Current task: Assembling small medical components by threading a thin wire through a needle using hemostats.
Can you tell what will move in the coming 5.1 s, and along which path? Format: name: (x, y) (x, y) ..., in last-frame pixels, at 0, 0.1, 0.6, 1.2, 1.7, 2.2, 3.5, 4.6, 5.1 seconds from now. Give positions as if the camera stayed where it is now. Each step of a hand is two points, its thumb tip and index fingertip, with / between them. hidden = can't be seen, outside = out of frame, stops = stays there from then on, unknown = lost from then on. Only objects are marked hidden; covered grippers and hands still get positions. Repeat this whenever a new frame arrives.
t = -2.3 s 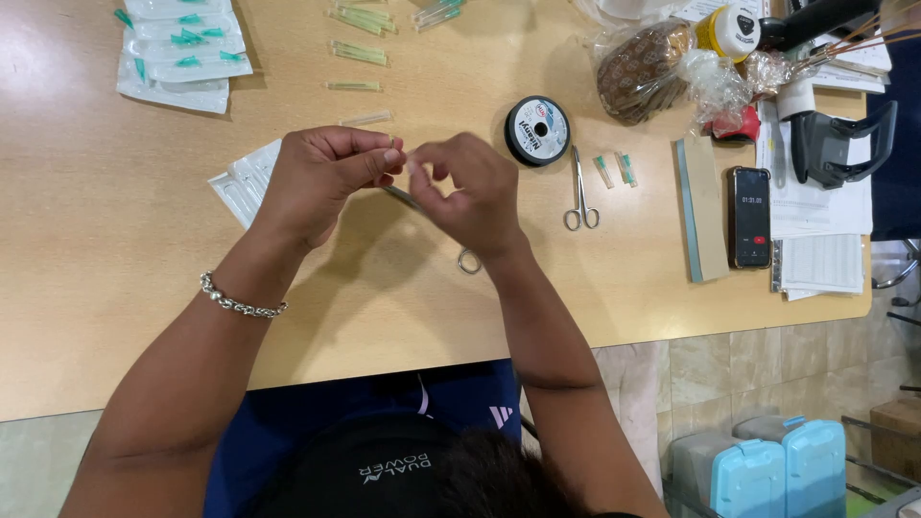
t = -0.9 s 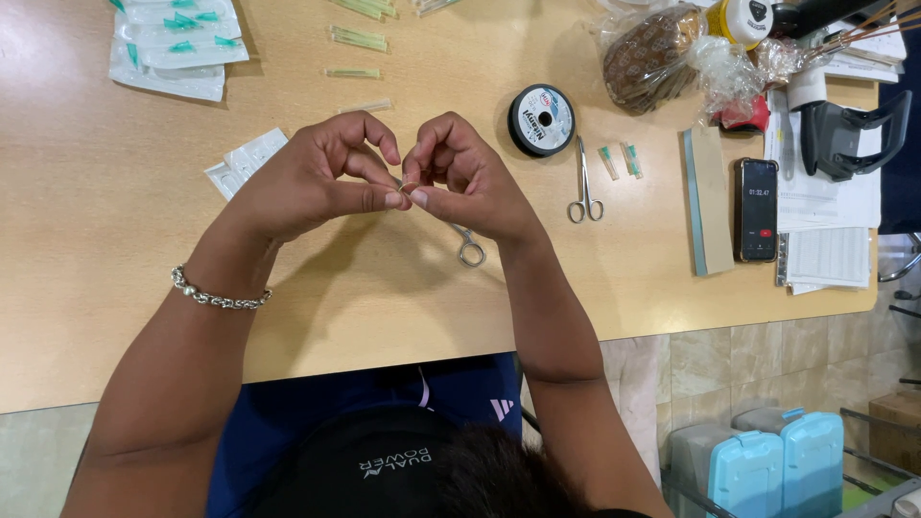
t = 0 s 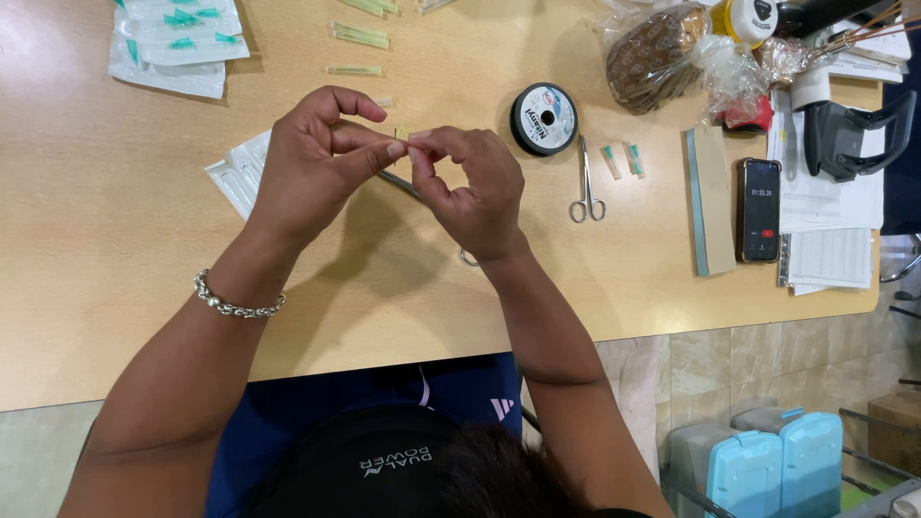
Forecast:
thin needle with nylon thread: (396, 142) (394, 139) (386, 126) (399, 177) (395, 185) (403, 164) (403, 136) (397, 122) (398, 117)
left hand: (402, 147)/(379, 118) (400, 142)/(378, 118) (389, 135)/(369, 106) (396, 184)/(391, 131) (394, 188)/(382, 139) (400, 167)/(390, 126) (393, 146)/(364, 109) (388, 134)/(352, 103) (389, 134)/(360, 109)
right hand: (417, 143)/(419, 139) (412, 143)/(422, 137) (420, 163)/(439, 105) (406, 190)/(400, 139) (400, 178)/(397, 178) (418, 159)/(413, 159) (412, 151)/(418, 150) (384, 172)/(425, 122) (395, 155)/(436, 126)

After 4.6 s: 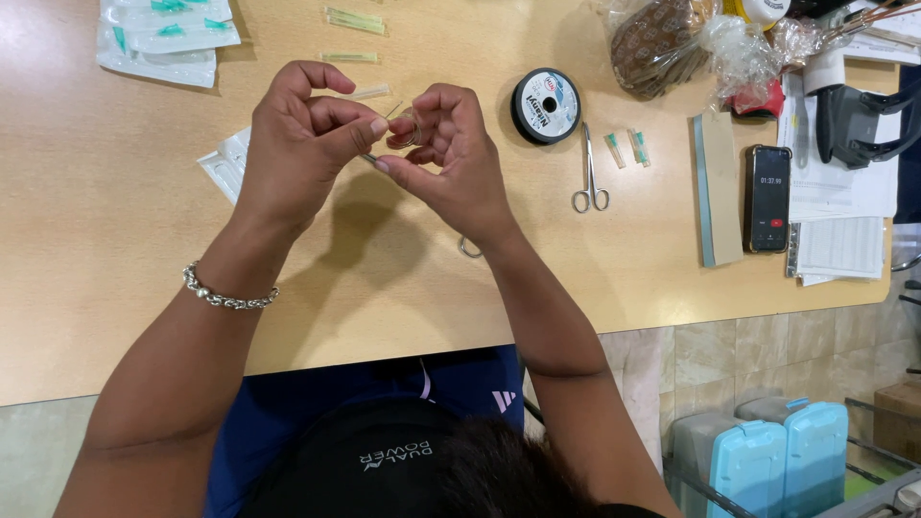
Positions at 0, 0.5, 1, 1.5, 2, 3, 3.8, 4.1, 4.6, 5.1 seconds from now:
thin needle with nylon thread: (393, 111) (393, 106) (394, 135) (393, 157) (387, 164) (392, 147) (392, 141) (385, 133) (391, 154) (391, 155)
left hand: (384, 123)/(346, 91) (385, 124)/(354, 98) (383, 141)/(357, 112) (380, 160)/(371, 126) (380, 167)/(363, 128) (378, 155)/(362, 120) (375, 145)/(356, 120) (369, 139)/(347, 114) (381, 160)/(368, 123) (380, 148)/(361, 112)
right hand: (380, 163)/(421, 110) (391, 145)/(432, 115) (388, 173)/(420, 104) (397, 174)/(374, 117) (390, 179)/(373, 152) (382, 187)/(378, 124) (419, 147)/(443, 126) (420, 148)/(446, 128) (399, 157)/(388, 149) (403, 160)/(402, 134)

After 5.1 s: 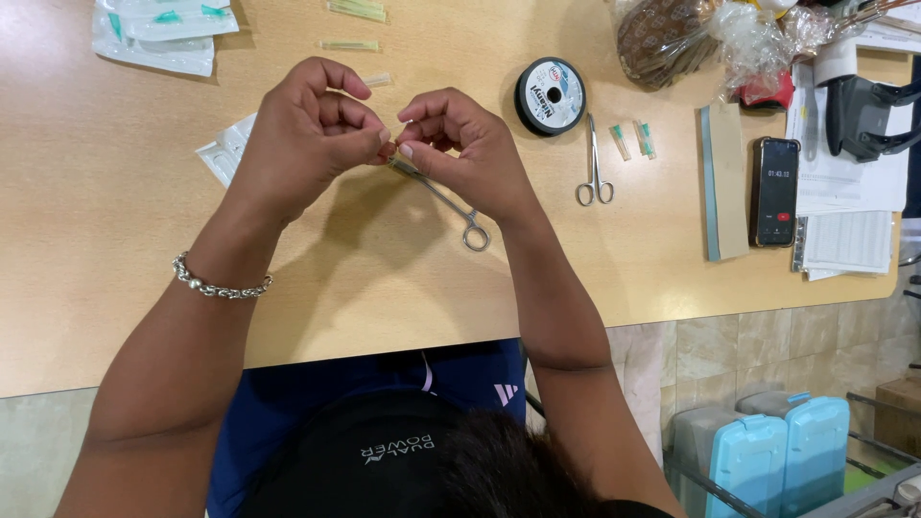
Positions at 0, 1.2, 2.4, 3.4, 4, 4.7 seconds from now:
thin needle with nylon thread: (393, 144) (416, 97) (390, 121) (423, 135) (446, 125) (426, 136)
left hand: (382, 137)/(362, 99) (376, 120)/(358, 90) (379, 115)/(356, 84) (415, 160)/(418, 137) (398, 135)/(390, 82) (414, 144)/(412, 138)
right hand: (405, 149)/(404, 122) (460, 110)/(464, 94) (441, 97)/(484, 18) (434, 130)/(435, 136) (457, 124)/(461, 128) (445, 137)/(443, 141)

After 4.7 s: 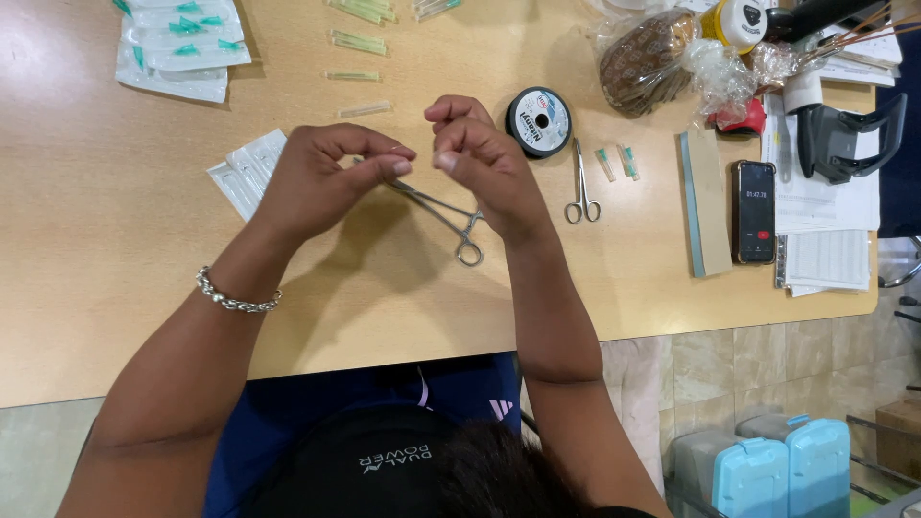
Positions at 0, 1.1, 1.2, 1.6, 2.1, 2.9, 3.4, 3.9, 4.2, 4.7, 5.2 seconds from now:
thin needle with nylon thread: (423, 158) hidden hidden hidden (382, 169) (403, 162) (391, 152) (398, 149) (403, 148) (410, 145) (415, 159)
left hand: (411, 166)/(410, 161) (370, 141)/(367, 139) (377, 150)/(374, 146) (393, 177)/(404, 141) (403, 192)/(407, 177) (400, 182)/(408, 174) (384, 138)/(383, 116) (373, 132)/(379, 109) (406, 190)/(411, 176) (400, 166)/(409, 142) (384, 137)/(389, 105)
right hand: (440, 159)/(438, 163) (474, 108)/(506, 55) (419, 150)/(417, 111) (406, 158)/(401, 158) (405, 160)/(401, 157) (408, 151)/(407, 141) (402, 162)/(398, 161) (404, 157)/(400, 157) (424, 142)/(415, 148) (416, 147)/(409, 152) (405, 167)/(402, 167)

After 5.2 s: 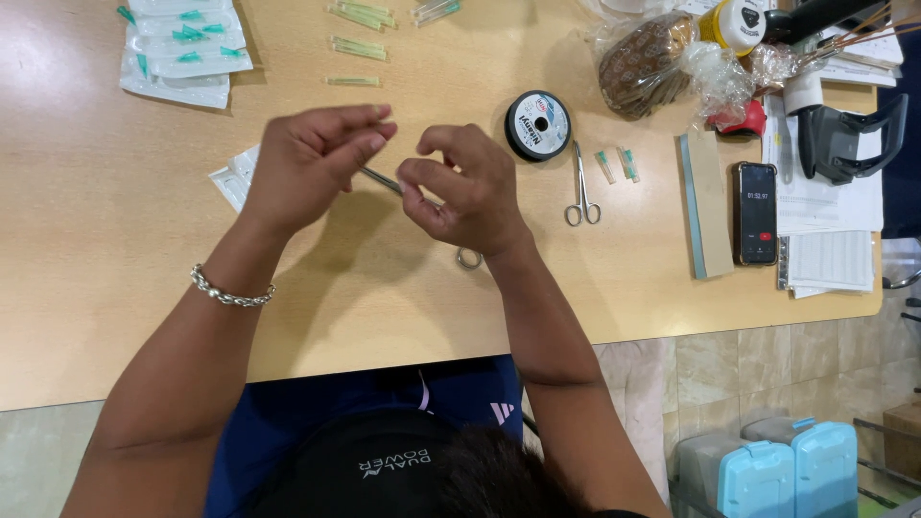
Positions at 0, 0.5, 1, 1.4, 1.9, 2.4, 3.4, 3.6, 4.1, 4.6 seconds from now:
thin needle with nylon thread: (413, 163) (418, 177) (388, 168) (402, 166) (384, 153) (393, 151) (411, 147) (408, 159) (400, 187) (400, 154)
left hand: (383, 142)/(388, 110) (405, 196)/(417, 179) (388, 188)/(394, 171) (395, 176)/(401, 161) (386, 168)/(390, 169) (388, 183)/(396, 168) (391, 160)/(397, 146) (399, 196)/(400, 176) (393, 198)/(390, 162) (381, 164)/(375, 138)
right hand: (404, 171)/(400, 172) (431, 144)/(427, 147) (474, 131)/(461, 120) (418, 165)/(417, 160) (439, 150)/(444, 100) (400, 162)/(392, 157) (443, 129)/(436, 120) (399, 176)/(377, 165) (401, 176)/(402, 176) (409, 166)/(409, 134)

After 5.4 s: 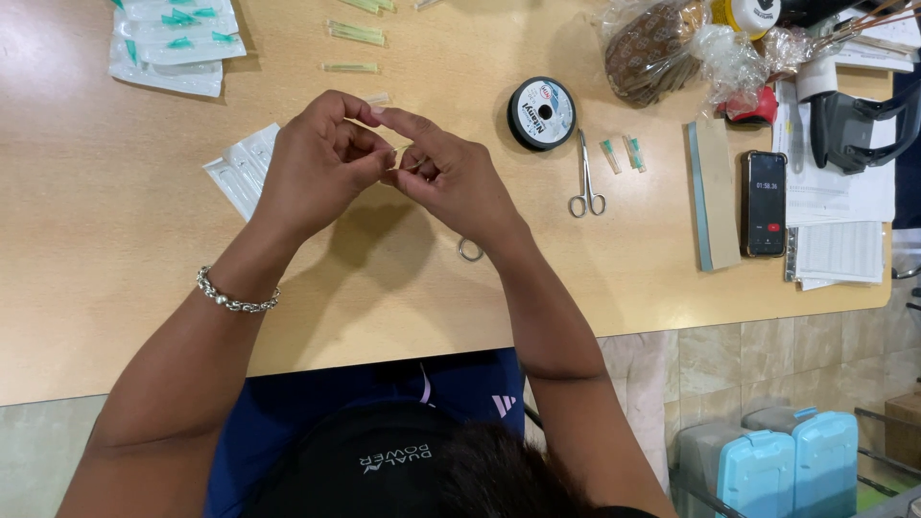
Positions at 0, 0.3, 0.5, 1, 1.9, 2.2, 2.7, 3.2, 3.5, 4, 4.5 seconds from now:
thin needle with nylon thread: (397, 157) (395, 156) (391, 156) (382, 164) (414, 130) (406, 136) (403, 138) stops
clear plastic needle cap: (376, 99) (376, 99) (376, 99) (376, 99) (372, 115) (378, 129) (387, 138) (394, 139) stops
left hand: (383, 161)/(379, 127) (381, 161)/(376, 129) (380, 155)/(371, 126) (381, 172)/(369, 141) (365, 111)/(364, 111) (377, 133)/(388, 128) (383, 141)/(395, 134) (389, 143)/(399, 133) (385, 144)/(390, 119) (388, 145)/(397, 129) (384, 148)/(400, 159)
right hand: (388, 176)/(375, 117) (388, 176)/(372, 121) (392, 171)/(378, 141) (390, 174)/(383, 161) (424, 130)/(424, 134) (415, 136)/(418, 140) (415, 140)/(415, 144) (414, 137)/(412, 137) (409, 144)/(406, 133) (390, 173)/(401, 112) (407, 150)/(403, 130)

